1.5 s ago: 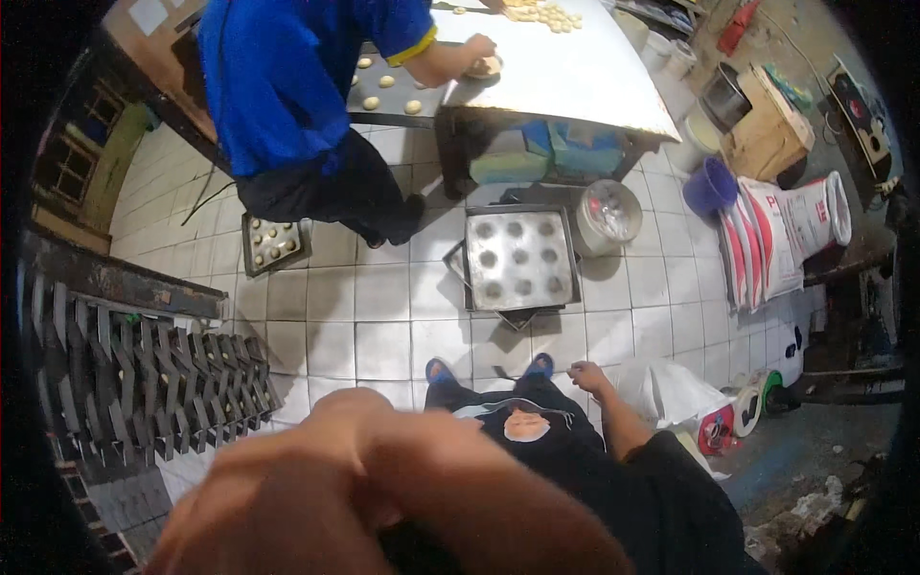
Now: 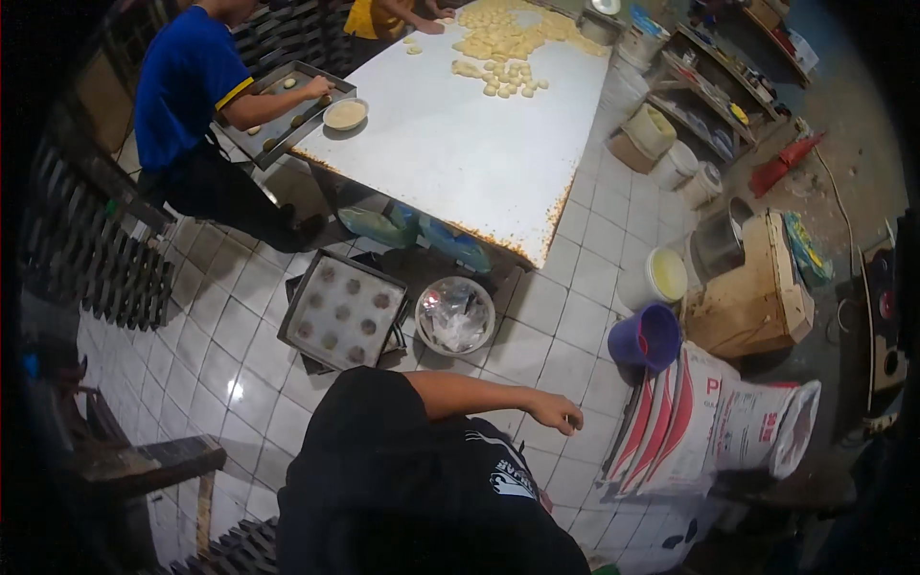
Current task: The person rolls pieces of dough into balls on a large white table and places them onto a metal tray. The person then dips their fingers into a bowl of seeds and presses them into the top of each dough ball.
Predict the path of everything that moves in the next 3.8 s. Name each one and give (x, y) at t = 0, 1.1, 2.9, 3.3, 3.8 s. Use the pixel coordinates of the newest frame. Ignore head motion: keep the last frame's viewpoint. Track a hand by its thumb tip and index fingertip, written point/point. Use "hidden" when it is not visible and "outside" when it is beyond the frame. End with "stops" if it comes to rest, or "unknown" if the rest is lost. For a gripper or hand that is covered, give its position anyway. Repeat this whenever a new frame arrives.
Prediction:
left hand: (570, 435)/(577, 429) (608, 221)/(603, 208) (448, 171)/(421, 171) (445, 173)/(419, 168) (441, 169)/(417, 169)
right hand: (530, 489)/(528, 492) (636, 321)/(633, 325) (359, 79)/(346, 73) (477, 130)/(458, 119) (511, 155)/(493, 147)

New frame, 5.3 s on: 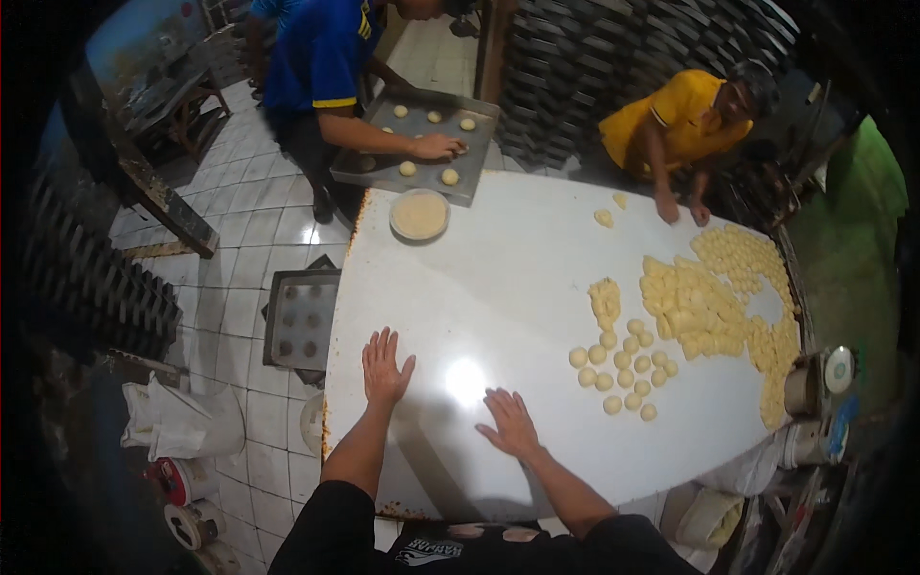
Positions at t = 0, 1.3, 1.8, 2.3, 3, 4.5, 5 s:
left hand: (414, 361)/(395, 336) (474, 465)/(447, 441) (476, 469)/(459, 443) (489, 475)/(473, 441) (485, 471)/(468, 437) (490, 484)/(479, 447) (491, 483)/(477, 446)
right hand: (481, 425)/(490, 398) (521, 479)/(512, 448) (521, 481)/(514, 449) (516, 478)/(516, 444) (516, 472)/(516, 441) (535, 482)/(535, 451) (534, 483)/(535, 452)

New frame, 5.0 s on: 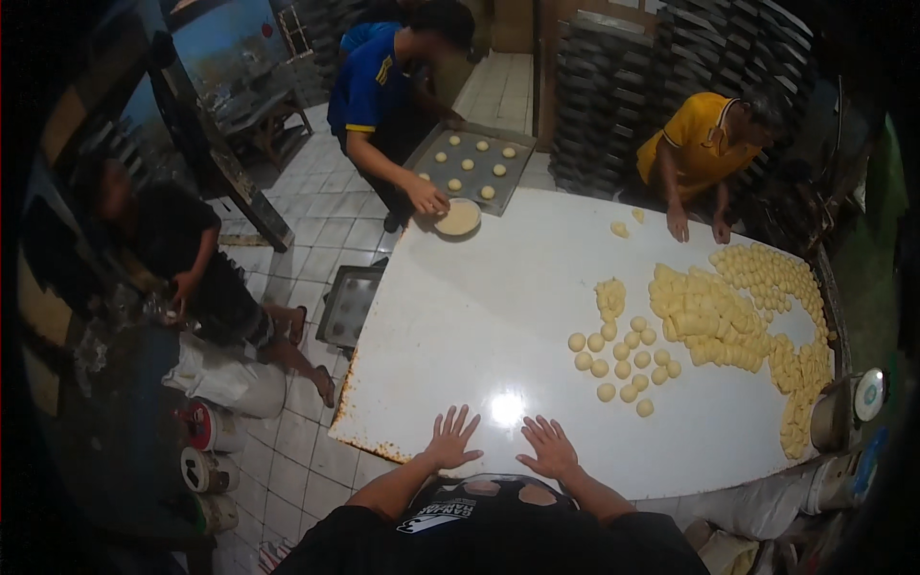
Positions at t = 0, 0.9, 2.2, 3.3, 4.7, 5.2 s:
square metal baking tray: (349, 306) (349, 306) (349, 306) (355, 303) (416, 344) (419, 349)
left hand: (483, 454)/(477, 416) (477, 449)/(468, 420) (400, 414)/(398, 399) (350, 333)/(352, 336) (378, 398)/(386, 408) (589, 412)/(594, 393)
right hand: (520, 457)/(527, 429) (518, 455)/(524, 426) (469, 434)/(470, 408) (393, 373)/(406, 343) (473, 379)/(491, 357) (636, 409)/(646, 399)

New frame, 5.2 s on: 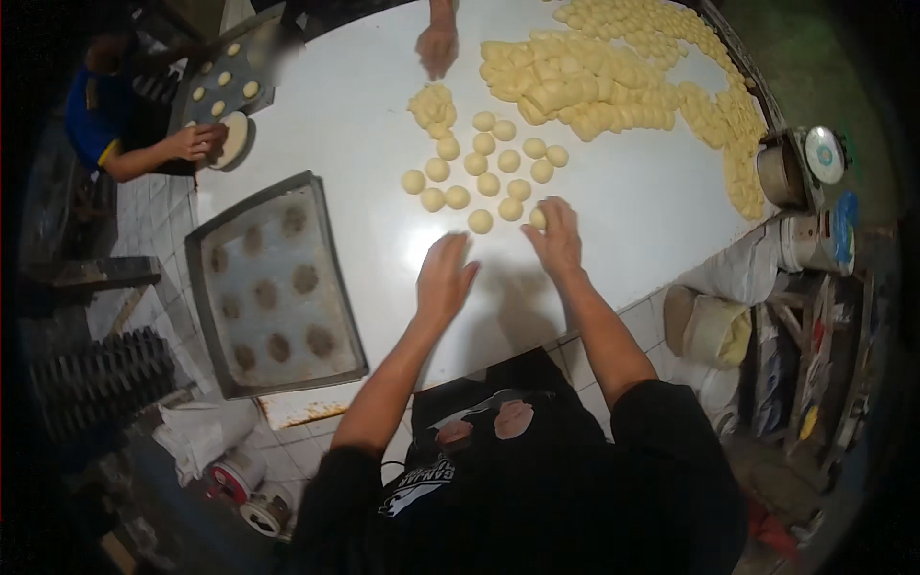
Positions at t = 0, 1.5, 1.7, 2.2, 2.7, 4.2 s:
pale dough ball: (539, 218) (301, 222) (287, 229) stops
pale dough ball: (480, 221) (303, 283) (237, 251) (243, 250) (243, 250) hidden
pale dough ball: (510, 210) (510, 210) (510, 210) (508, 210) (500, 219) (214, 268)
pale dough ball: (433, 200) (433, 200) (433, 200) (441, 199) (431, 206) (240, 302)
left hand: (475, 260)/(467, 236) (316, 287)/(301, 273) (244, 248)/(237, 243) (451, 216)/(452, 198) (447, 216)/(439, 199) (265, 308)/(235, 299)
right hand: (537, 225)/(544, 209) (301, 237)/(291, 209) (310, 260)/(295, 235) (511, 224)/(508, 213) (497, 243)/(490, 225) (223, 256)/(213, 240)

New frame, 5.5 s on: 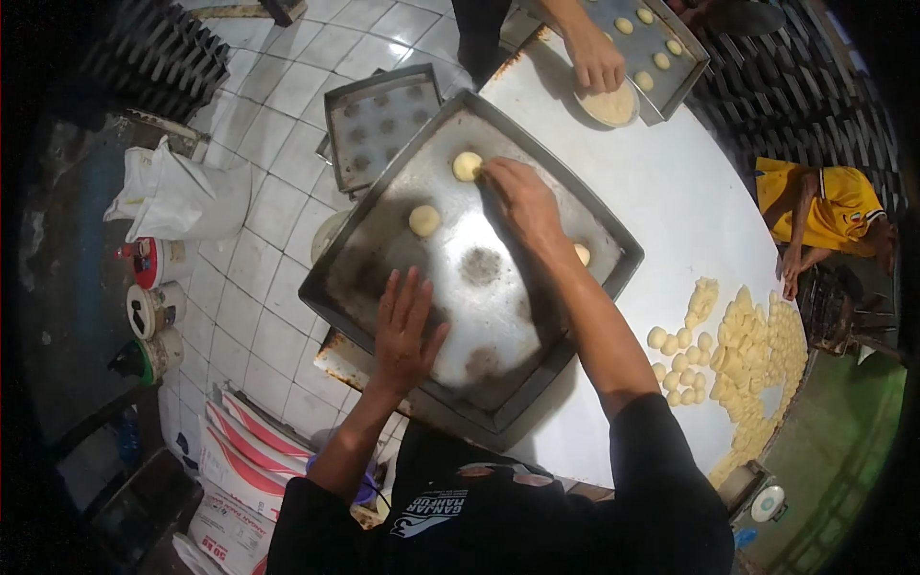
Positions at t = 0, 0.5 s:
pale dough ball: (467, 167) (480, 199)
left hand: (445, 325)/(427, 283) (446, 240)/(458, 229)
right hand: (497, 188)/(491, 168) (489, 192)/(487, 191)

